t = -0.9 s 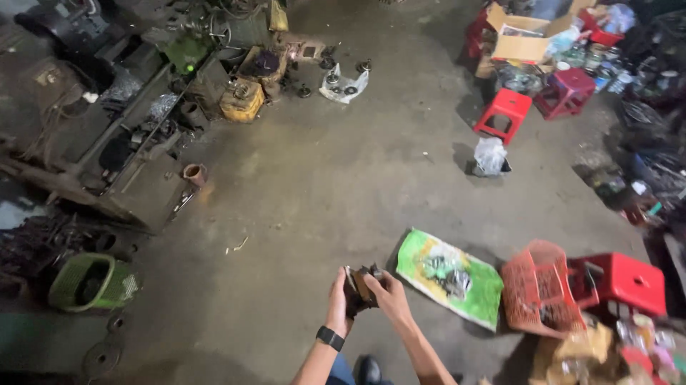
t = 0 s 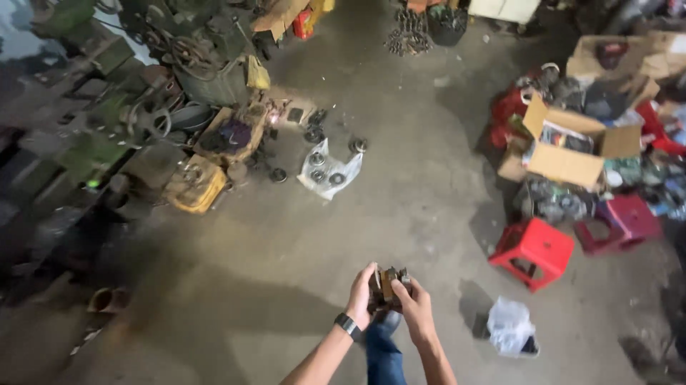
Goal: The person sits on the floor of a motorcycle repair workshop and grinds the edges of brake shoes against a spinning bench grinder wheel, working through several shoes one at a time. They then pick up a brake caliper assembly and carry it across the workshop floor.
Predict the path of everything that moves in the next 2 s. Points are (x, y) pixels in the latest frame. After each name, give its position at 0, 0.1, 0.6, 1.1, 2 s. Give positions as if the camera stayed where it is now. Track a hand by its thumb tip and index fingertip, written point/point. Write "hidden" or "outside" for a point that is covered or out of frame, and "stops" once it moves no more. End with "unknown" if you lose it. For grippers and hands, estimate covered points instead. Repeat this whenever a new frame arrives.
metal brake caliper assembly: (388, 289) (385, 273) (389, 226) (409, 133) (294, 102)
left hand: (370, 264)/(379, 269) (370, 250)/(377, 257) (376, 207)/(384, 213) (393, 118)/(398, 125) (277, 107)/(279, 109)
right hand: (396, 280)/(392, 276) (394, 268)/(391, 265) (397, 220)/(394, 221) (413, 126)/(409, 132) (294, 93)/(292, 99)

